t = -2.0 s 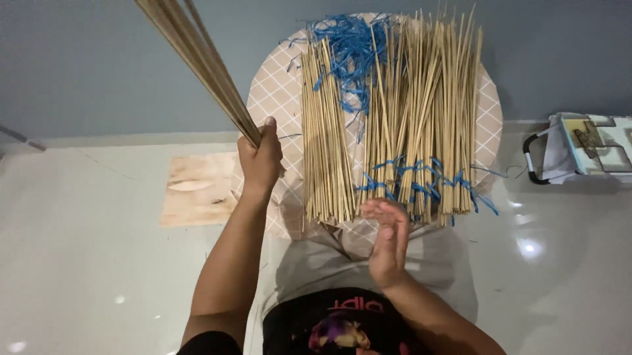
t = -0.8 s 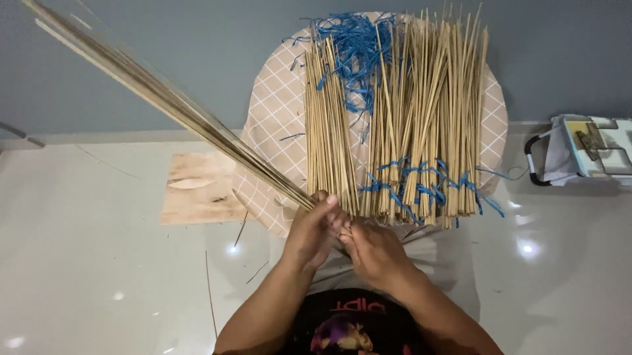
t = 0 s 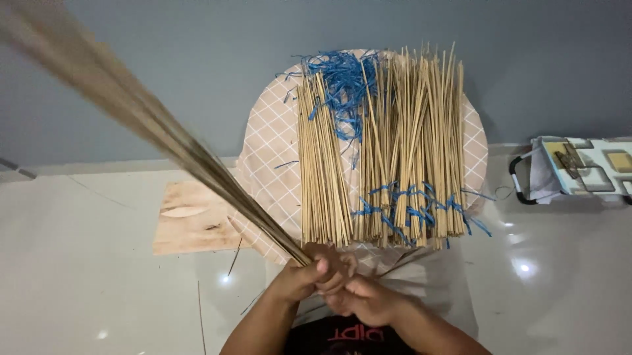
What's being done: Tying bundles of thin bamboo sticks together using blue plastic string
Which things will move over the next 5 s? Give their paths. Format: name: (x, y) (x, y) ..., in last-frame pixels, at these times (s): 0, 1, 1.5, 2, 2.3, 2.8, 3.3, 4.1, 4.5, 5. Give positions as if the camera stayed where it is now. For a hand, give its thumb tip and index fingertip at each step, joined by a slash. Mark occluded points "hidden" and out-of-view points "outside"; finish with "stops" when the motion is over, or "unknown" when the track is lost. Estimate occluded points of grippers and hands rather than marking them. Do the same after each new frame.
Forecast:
bundle of bamboo sticks: (188, 153) (232, 250) (229, 240) (231, 237) (231, 238) (280, 243) (317, 263) (302, 264) (292, 266) (294, 269)
blue plastic string: hidden hidden (336, 88) (341, 49) (351, 10) (385, 149) (391, 248) (377, 241) (396, 262) (368, 237)
left hand: (324, 265)/(319, 288) (326, 223)/(315, 216) (295, 193)/(288, 207) (295, 193)/(287, 203) (296, 193)/(287, 203) (354, 223)/(339, 220) (384, 258)/(381, 243) (373, 240)/(390, 208) (385, 254)/(382, 235) (364, 239)/(366, 213)
right hand: (332, 296)/(327, 299) (339, 222)/(346, 215) (335, 100)/(326, 98) (346, 47)/(345, 44) (370, 8)/(368, 5) (394, 162)/(395, 143) (399, 241)/(398, 225) (388, 257)/(380, 243) (429, 246)/(403, 237) (377, 264)/(367, 251)

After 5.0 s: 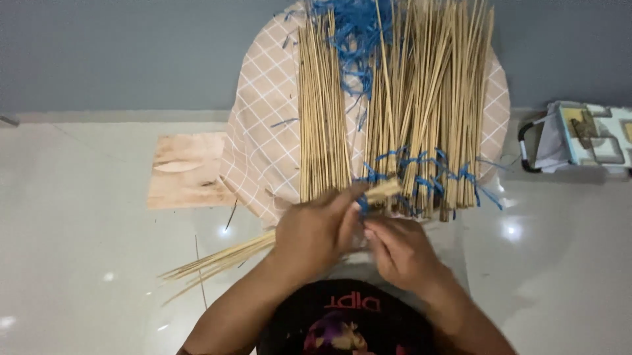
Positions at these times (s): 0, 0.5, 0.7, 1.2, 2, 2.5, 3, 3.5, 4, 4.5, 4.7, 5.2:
bundle of bamboo sticks: (281, 237) (289, 256) (268, 248) (271, 250) (268, 233) (319, 108) (425, 110) (367, 113) (351, 114) (339, 145) stops
blue plastic string: (362, 205) (400, 261) (366, 224) (402, 269) (373, 219) (402, 227) (410, 238) (394, 233) (379, 227) (364, 212) stops
left hand: (357, 207)/(361, 179) (379, 264)/(398, 239) (357, 228)/(362, 203) (388, 269)/(389, 257) (359, 228)/(362, 228) (398, 225)/(409, 212) (410, 246)/(424, 235) (390, 244)/(404, 228) (368, 230)/(373, 202) (366, 215)/(365, 207) (365, 218)/(361, 205) (360, 224)/(365, 219)
right hand: (370, 233)/(361, 219) (409, 230)/(400, 225) (366, 236)/(361, 244) (405, 253)/(407, 253) (375, 232)/(378, 234) (391, 241)/(393, 239) (398, 253)/(401, 246) (391, 236)/(394, 229) (373, 233)/(379, 222) (373, 217)/(372, 213) (374, 213)/(383, 195) (364, 224)/(365, 207)

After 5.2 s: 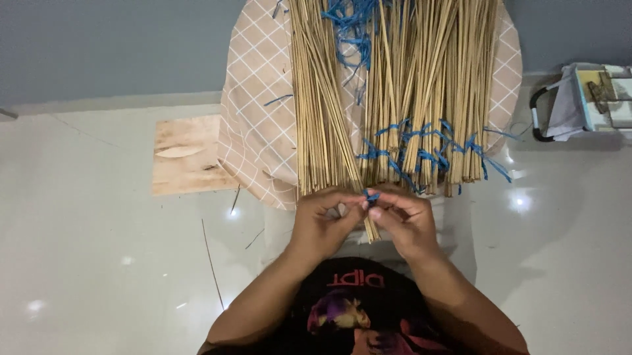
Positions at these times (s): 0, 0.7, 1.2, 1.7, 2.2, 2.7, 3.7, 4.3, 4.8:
bundle of bamboo sticks: (336, 128) (344, 141) (346, 131) (348, 135) (337, 135) (333, 126) (332, 126) (348, 140) (415, 101)
blue plastic string: (370, 199) (373, 223) (376, 212) (377, 212) (368, 215) (361, 208) (374, 209) (390, 222) (412, 232)
left hand: (362, 209)/(366, 204) (370, 224)/(345, 208) (378, 220)/(371, 217) (378, 219)/(379, 211) (368, 222)/(364, 216) (349, 210)/(348, 210) (364, 201)/(365, 226) (354, 213)/(354, 237) (350, 211)/(338, 234)
right hand: (366, 208)/(367, 191) (379, 226)/(376, 222) (388, 211)/(378, 209) (384, 212)/(382, 213) (381, 215)/(372, 218) (379, 212)/(377, 212) (381, 212)/(384, 212) (392, 232)/(395, 206) (414, 245)/(422, 167)

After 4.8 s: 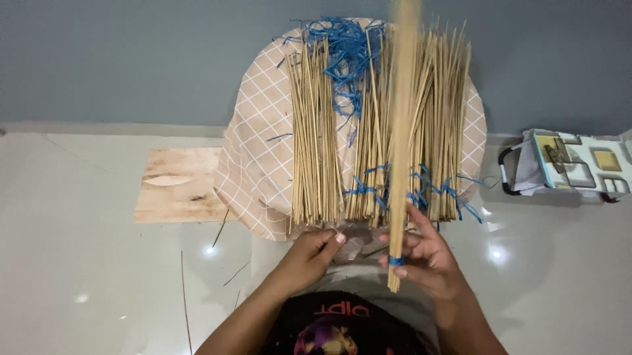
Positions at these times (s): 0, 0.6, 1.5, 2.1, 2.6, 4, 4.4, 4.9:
bundle of bamboo sticks: (401, 148) (584, 82) (428, 124) (424, 133) (424, 133) hidden hidden hidden
blue plastic string: (396, 261) hidden hidden (416, 199) (416, 199) hidden hidden hidden
bunch of loose bamboo sticks: hidden hidden (309, 142) (298, 147) (291, 147) (321, 118) (276, 114) (336, 122)
left hand: (341, 239)/(329, 260) (337, 239)/(323, 259) (305, 182)/(295, 185) (306, 168)/(293, 166) (288, 165)/(284, 169) (328, 194)/(338, 197) (309, 182)/(319, 186) (333, 210)/(340, 211)
right hand: (398, 273)/(405, 204) (479, 155)/(484, 143) (416, 183)/(432, 163) (426, 209)/(433, 192) (424, 210)/(429, 195) (334, 241)/(328, 231) (344, 233)/(342, 224) (344, 227)/(338, 220)

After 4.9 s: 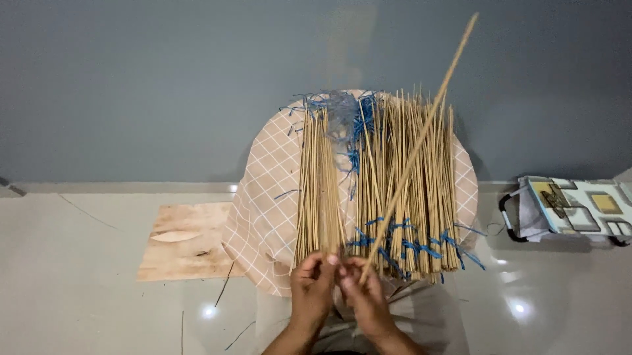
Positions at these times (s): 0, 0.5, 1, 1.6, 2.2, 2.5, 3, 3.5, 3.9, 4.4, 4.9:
bunch of loose bamboo sticks: (334, 177) (325, 189) (359, 184) (341, 180) (466, 205) (480, 218) (459, 182) (461, 167) (324, 179) (209, 182) (341, 193)
left hand: (335, 259)/(342, 260) (320, 249)/(331, 244) (331, 260)/(344, 257) (329, 259)/(339, 245) (336, 267)/(349, 259) (384, 301)/(373, 262) (382, 320)/(388, 287) (306, 235)/(297, 233) (349, 244)/(341, 261) (313, 230)/(316, 264) (364, 270)/(360, 278)
right hand: (346, 276)/(341, 269) (338, 287)/(334, 283) (361, 265)/(352, 262) (386, 254)/(374, 256) (405, 245)/(394, 251) (405, 248)/(387, 266) (397, 267)/(385, 290) (424, 255)/(396, 261) (336, 308)/(335, 314) (356, 265)/(335, 270) (357, 294)/(365, 316)

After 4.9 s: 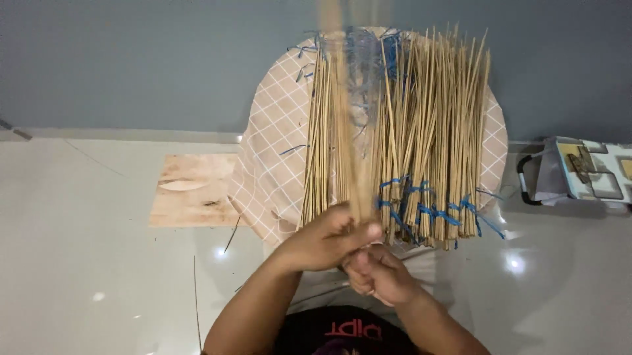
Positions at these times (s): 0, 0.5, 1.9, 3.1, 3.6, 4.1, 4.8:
bunch of loose bamboo sticks: (355, 148) (471, 139) (445, 111) (502, 171) (507, 191) (608, 148) (564, 144)
left hand: (376, 233)/(370, 242) (296, 210)/(288, 221) (352, 232)/(354, 231) (342, 223)/(352, 215) (374, 251)/(373, 230) (298, 199)/(291, 214) (302, 216)/(302, 215)
right hand: (364, 256)/(371, 277) (417, 233)/(412, 261) (361, 206)/(349, 204) (402, 206)/(390, 199) (430, 202)/(420, 204) (569, 143)/(550, 160) (529, 144)/(519, 162)

